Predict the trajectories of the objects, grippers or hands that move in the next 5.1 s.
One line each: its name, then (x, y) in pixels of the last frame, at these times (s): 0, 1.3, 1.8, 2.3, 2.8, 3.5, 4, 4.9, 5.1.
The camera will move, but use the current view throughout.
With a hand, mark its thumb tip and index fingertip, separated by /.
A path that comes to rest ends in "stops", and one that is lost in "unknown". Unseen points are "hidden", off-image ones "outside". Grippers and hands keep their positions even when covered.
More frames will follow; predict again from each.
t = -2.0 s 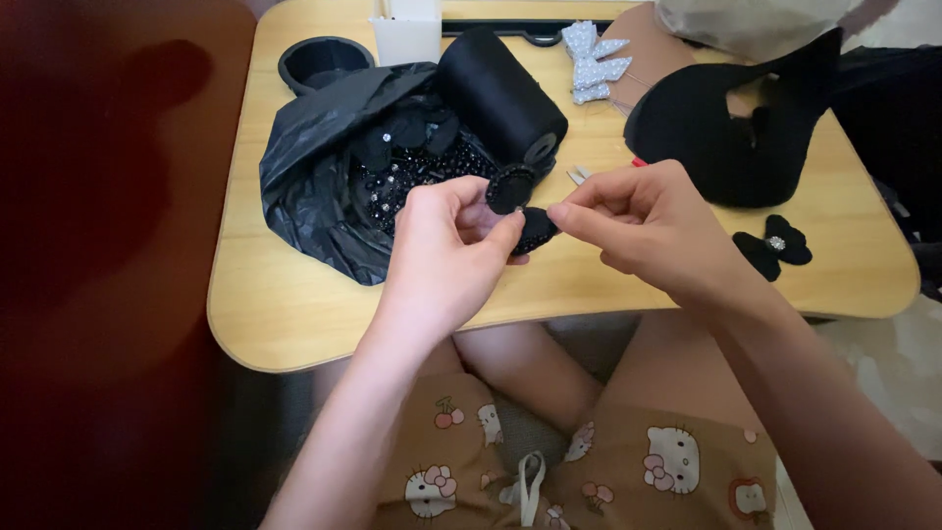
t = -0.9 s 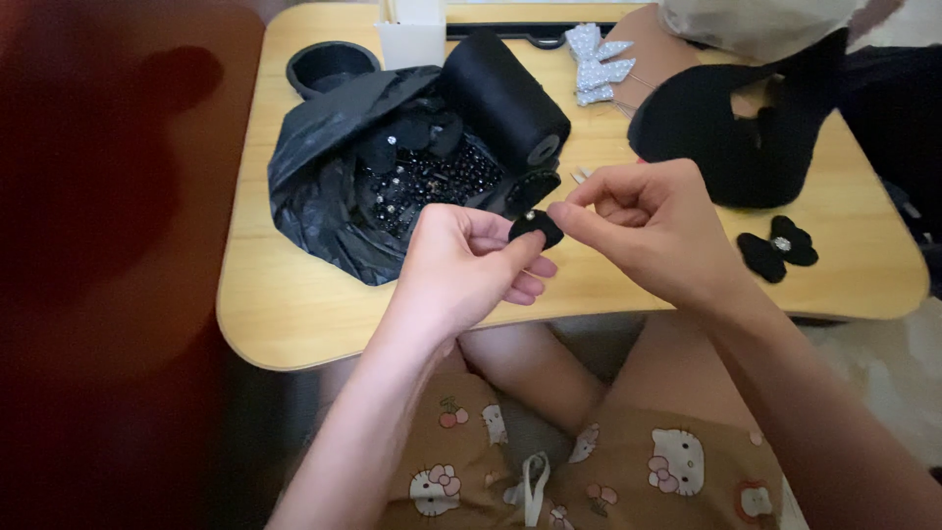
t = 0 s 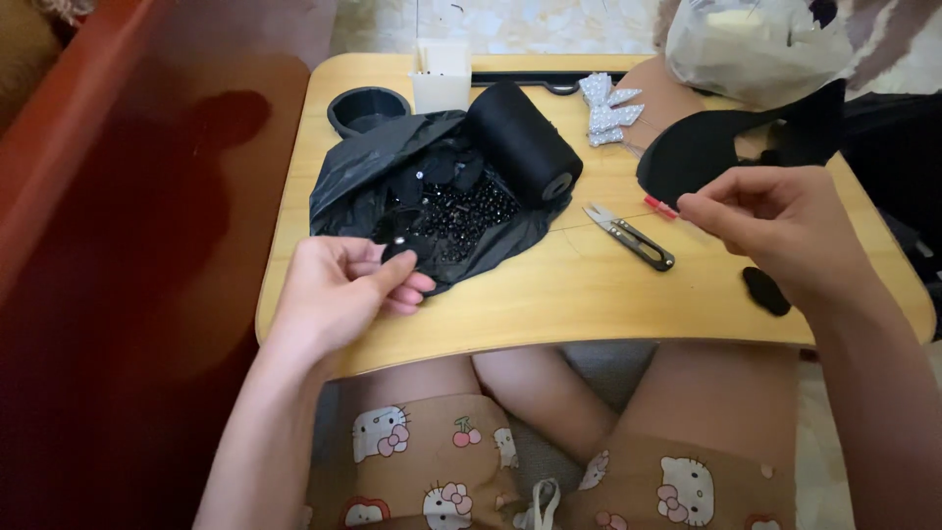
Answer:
black beaded fabric bow: (399, 241) (482, 226) (476, 223) (497, 243) (501, 243) (484, 234) (476, 225) stops
sewing needle with black thread: (676, 203) (540, 197) (524, 231) (538, 211) (542, 208) (547, 219) (497, 247) stops
left hand: (406, 260)/(406, 281) (496, 244)/(499, 261) (484, 241)/(477, 273) (505, 265)/(509, 277) (510, 267)/(517, 273) (494, 257)/(504, 271) (485, 246)/(495, 264) stops
right hand: (691, 208)/(695, 222) (545, 221)/(543, 239) (537, 240)/(518, 265) (539, 217)/(532, 238) (544, 213)/(538, 235) (554, 235)/(540, 254) (514, 261)/(493, 270) (506, 258)/(488, 268) (503, 261)/(489, 268)

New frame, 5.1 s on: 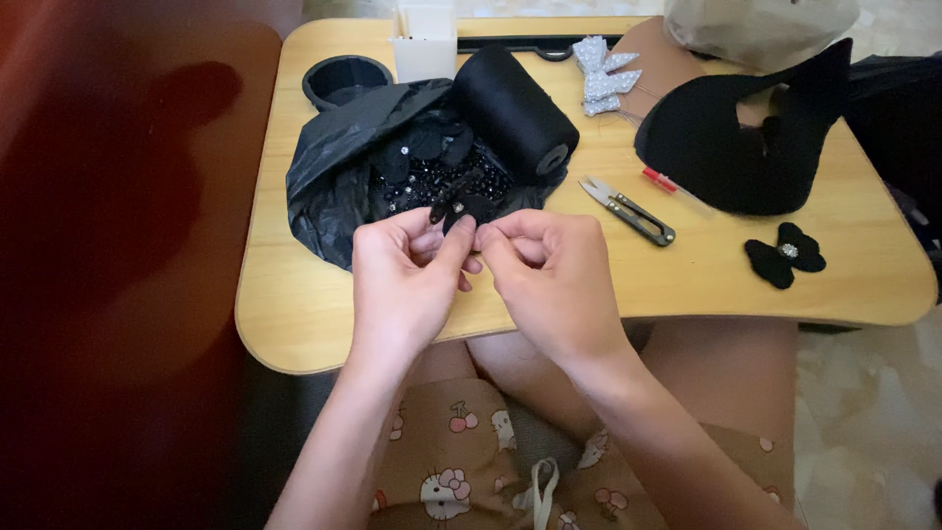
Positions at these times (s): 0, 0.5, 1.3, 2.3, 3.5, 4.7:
black beaded fabric bow: (458, 205) (465, 208) (468, 216) (512, 231) (470, 234) (494, 247)
sewing needle with black thread: (477, 228) (482, 225) hidden hidden hidden (543, 233)
left hand: (466, 227)/(478, 236) (468, 228)/(482, 234) (463, 236)/(478, 246) (505, 251)/(524, 245) (487, 258)/(501, 265) (511, 248)/(520, 263)
right hand: (489, 239)/(474, 247) (492, 230)/(472, 244) (480, 249)/(473, 254) (529, 209)/(522, 226) (661, 161)/(636, 181) (564, 234)/(566, 254)

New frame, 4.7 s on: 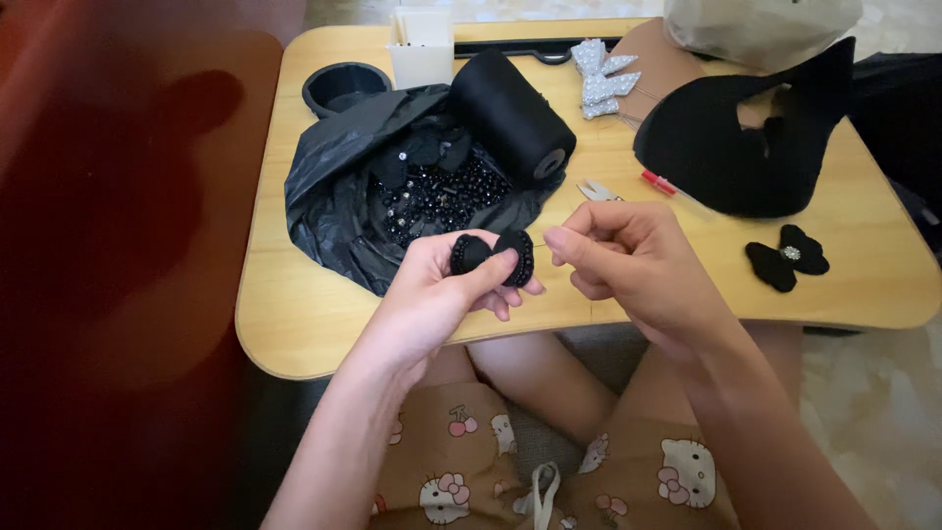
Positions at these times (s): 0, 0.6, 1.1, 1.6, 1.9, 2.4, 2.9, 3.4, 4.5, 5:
black beaded fabric bow: (492, 256) (486, 229) (496, 235) (480, 223) (449, 204) (430, 209) (463, 221) (484, 222) (495, 223) (506, 224)
sewing needle with black thread: (540, 243) (538, 234) (541, 228) (508, 254) (514, 256) (591, 215) (551, 216) (536, 223) (543, 230) (552, 232)
left hand: (509, 258)/(518, 272) (502, 231)/(509, 232) (513, 238)/(521, 246) (486, 220)/(491, 232) (466, 200)/(474, 203) (449, 194)/(465, 209) (485, 212)/(491, 225) (500, 223)/(512, 234) (514, 224)/(525, 235) (534, 225)/(530, 262)
right hand: (560, 244)/(563, 263) (554, 245)/(557, 261) (555, 233)/(544, 236) (520, 260)/(507, 274) (520, 260)/(512, 280) (599, 216)/(580, 237) (558, 222)/(541, 221) (537, 227)/(539, 222) (540, 226)/(544, 225) (546, 229)/(553, 235)

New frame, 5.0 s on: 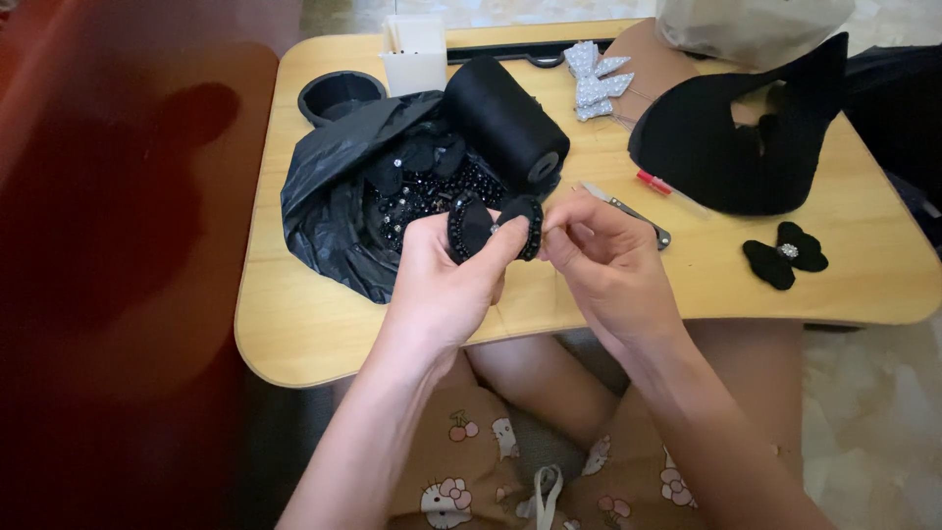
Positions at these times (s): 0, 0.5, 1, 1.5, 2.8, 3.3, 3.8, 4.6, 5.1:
black beaded fabric bow: (495, 227) (493, 227) (489, 227) (485, 231) (453, 230) (433, 224) (347, 223) (349, 226) (370, 230)
sewing needle with black thread: (542, 233) (540, 233) (531, 227) (513, 225) (685, 150) (684, 160) (757, 145) (671, 172) (558, 205)
left hand: (522, 226)/(518, 263) (521, 227)/(511, 267) (514, 228)/(518, 250) (509, 232)/(510, 254) (464, 230)/(453, 233) (445, 219)/(428, 204) (361, 222)/(352, 213) (359, 227)/(353, 222) (384, 228)/(391, 232)
right hand: (536, 230)/(543, 236) (536, 231)/(530, 227) (528, 233)/(530, 219) (524, 225)/(523, 210) (700, 153)/(683, 158) (697, 160)/(677, 164) (764, 150)/(752, 156) (679, 181)/(662, 179) (656, 169)/(631, 170)

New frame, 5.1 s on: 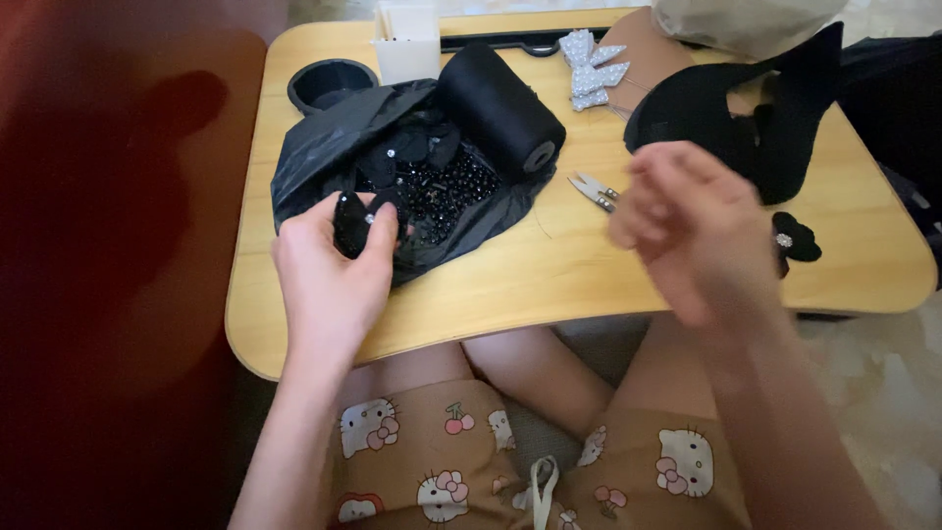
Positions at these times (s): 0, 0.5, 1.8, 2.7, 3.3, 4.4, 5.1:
black beaded fabric bow: (368, 219) (413, 227) (436, 220) (473, 233) (482, 256) (500, 262) (514, 210)
sewing needle with black thread: (560, 195) (456, 224) (476, 222) (489, 210) hidden (504, 261) (520, 213)
left hand: (382, 217)/(389, 221) (429, 224)/(429, 238) (454, 216)/(455, 229) (490, 245)/(491, 247) (495, 264)/(481, 284) (503, 281)/(492, 224) (512, 255)/(488, 277)
right hand: (660, 159)/(634, 160) (475, 246)/(467, 258) (490, 244)/(482, 251) (504, 225)/(500, 209) (592, 150)/(597, 140) (520, 267)/(521, 273) (536, 219)/(534, 231)

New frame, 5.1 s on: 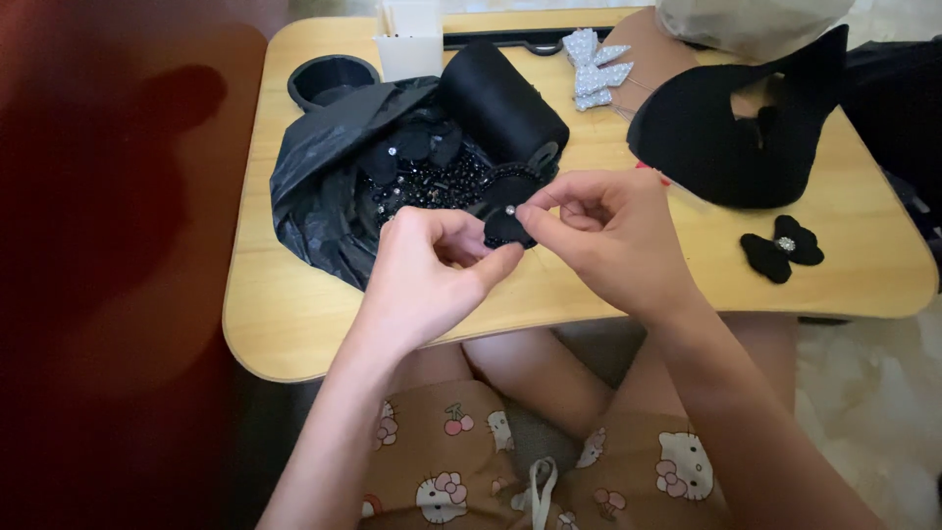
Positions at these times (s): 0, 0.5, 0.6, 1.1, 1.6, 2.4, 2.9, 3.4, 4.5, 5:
black beaded fabric bow: (511, 208) (503, 216) (497, 207) (496, 201) (518, 229) (495, 207) (563, 207) (578, 227) stops
sewing needle with black thread: (517, 211) (507, 219) (512, 219) (538, 220) (563, 220) (562, 211) (660, 204) hidden (446, 178) (418, 219)
left hand: (509, 254)/(484, 275) (501, 246)/(499, 268) (485, 239)/(487, 253) (481, 232)/(481, 238) (497, 252)/(501, 249) (488, 229)/(500, 267) (549, 226)/(559, 271) (463, 213)/(467, 240) (367, 255)/(370, 253) (371, 254)/(373, 256)
right hand: (533, 216)/(531, 229) (521, 227)/(522, 231) (518, 244)/(515, 248) (567, 195)/(541, 184) (570, 206)/(577, 249) (566, 222)/(561, 258) (663, 209)/(661, 227) (608, 202)/(587, 208) (456, 179)/(448, 176) (442, 229)/(433, 232)

